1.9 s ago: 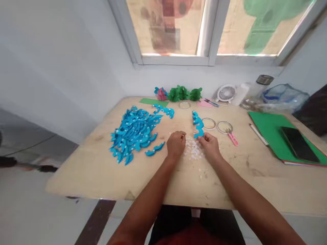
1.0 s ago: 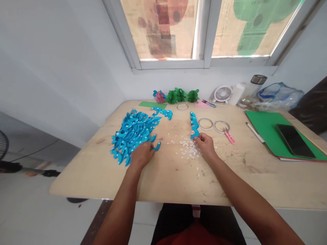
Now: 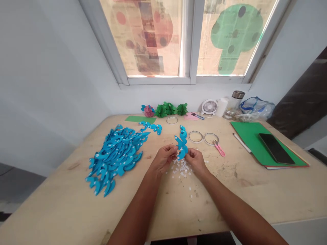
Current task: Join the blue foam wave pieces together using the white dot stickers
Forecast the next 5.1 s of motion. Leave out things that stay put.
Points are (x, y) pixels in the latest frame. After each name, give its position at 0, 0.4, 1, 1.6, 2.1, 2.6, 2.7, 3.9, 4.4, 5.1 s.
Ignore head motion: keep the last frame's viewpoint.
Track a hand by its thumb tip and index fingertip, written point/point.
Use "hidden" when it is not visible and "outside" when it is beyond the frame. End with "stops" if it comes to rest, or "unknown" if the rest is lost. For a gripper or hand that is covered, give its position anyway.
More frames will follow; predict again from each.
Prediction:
joined blue foam wave pieces: (184, 145) (181, 147) (180, 147) (180, 147) (180, 147) (180, 147) (180, 147) (182, 152) stops
left hand: (178, 148)/(177, 151) (178, 148)/(177, 150) (178, 147)/(176, 150) (179, 148)/(176, 150) (178, 147)/(176, 149) (178, 147)/(175, 150) (178, 148)/(174, 149) (182, 151)/(180, 149) (184, 156)/(182, 150) (183, 156)/(182, 151)

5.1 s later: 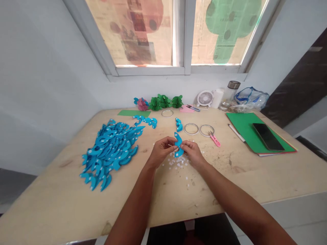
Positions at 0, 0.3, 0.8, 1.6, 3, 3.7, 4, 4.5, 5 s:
left hand: (179, 148)/(177, 143) (178, 147)/(177, 144) (178, 148)/(177, 143) (178, 149)/(177, 144) (176, 144)/(175, 147) (177, 143)/(177, 147) (177, 145)/(175, 149) (177, 145)/(176, 145) (178, 145)/(178, 144)

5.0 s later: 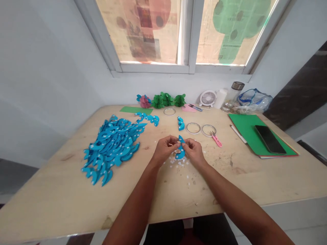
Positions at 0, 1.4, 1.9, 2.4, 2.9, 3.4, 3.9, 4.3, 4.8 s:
left hand: (180, 144)/(180, 143) (179, 141)/(180, 142) (182, 144)/(185, 138) (182, 146)/(185, 137) (178, 147)/(183, 140) (178, 140)/(180, 140) (179, 141)/(181, 141) (178, 141)/(178, 145) (177, 141)/(179, 143)

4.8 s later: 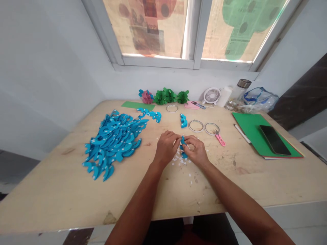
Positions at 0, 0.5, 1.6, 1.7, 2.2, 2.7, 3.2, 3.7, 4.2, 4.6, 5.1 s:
blue foam wave piece with white dots: (183, 146) (183, 147) (183, 147) (183, 147) (183, 146) (183, 146) (183, 146) (186, 145) (189, 142) stops
joined blue foam wave pieces: (183, 146) (184, 147) (184, 147) (183, 147) (183, 147) (184, 146) (183, 146) (186, 145) (189, 142) stops
left hand: (180, 139)/(182, 141) (180, 139)/(182, 140) (179, 138)/(180, 140) (179, 138)/(179, 140) (180, 139)/(179, 139) (179, 139)/(180, 140) (178, 139)/(178, 141) (172, 137)/(174, 138) (182, 139)/(183, 141) (180, 140)/(182, 140) (187, 142)/(187, 144)
right hand: (184, 146)/(184, 147) (184, 146)/(184, 148) (184, 146)/(184, 148) (184, 146)/(184, 148) (184, 145)/(184, 148) (185, 145)/(184, 147) (184, 145)/(183, 147) (186, 141)/(186, 143) (190, 138)/(190, 140) stops

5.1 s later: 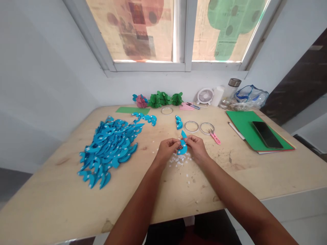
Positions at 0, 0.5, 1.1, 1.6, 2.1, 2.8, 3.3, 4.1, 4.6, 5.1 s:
blue foam wave piece with white dots: (183, 144) (178, 139) (180, 138) (180, 138) (180, 139) (180, 141) stops
joined blue foam wave pieces: (183, 144) (178, 139) (180, 138) (180, 138) (180, 139) (180, 141) stops
left hand: (182, 143)/(182, 145) (176, 138)/(176, 140) (179, 142)/(182, 141) (179, 142)/(181, 144) (176, 141)/(178, 142) stops
right hand: (184, 139)/(184, 140) (179, 143)/(179, 143) (181, 143)/(180, 143) (181, 145)/(179, 145) (181, 145)/(180, 146) stops

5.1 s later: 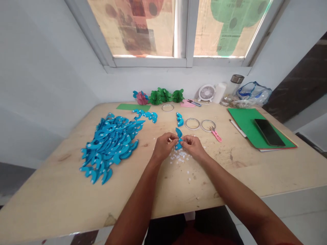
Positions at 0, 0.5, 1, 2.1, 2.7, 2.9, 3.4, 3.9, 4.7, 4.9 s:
blue foam wave piece with white dots: (179, 139) (179, 139) (178, 138) (179, 137) (179, 138) (179, 138) (181, 136) (182, 135) (182, 132) (182, 131)
joined blue foam wave pieces: (179, 139) (179, 139) (178, 138) (179, 137) (179, 138) (179, 138) (181, 136) (182, 135) (182, 132) (182, 131)
left hand: (176, 140)/(178, 140) (176, 140)/(178, 140) (177, 142)/(178, 142) (177, 141)/(178, 142) (178, 142)/(179, 142) (178, 141)/(180, 142) (169, 138)/(170, 138) (179, 141)/(181, 141) (181, 142)/(182, 135) (183, 142)/(183, 135)
right hand: (180, 143)/(181, 145) (180, 143)/(181, 146) (180, 144)/(181, 145) (181, 143)/(181, 145) (181, 143)/(182, 145) (181, 142)/(181, 144) (182, 139)/(182, 141) (183, 137)/(184, 139) stops

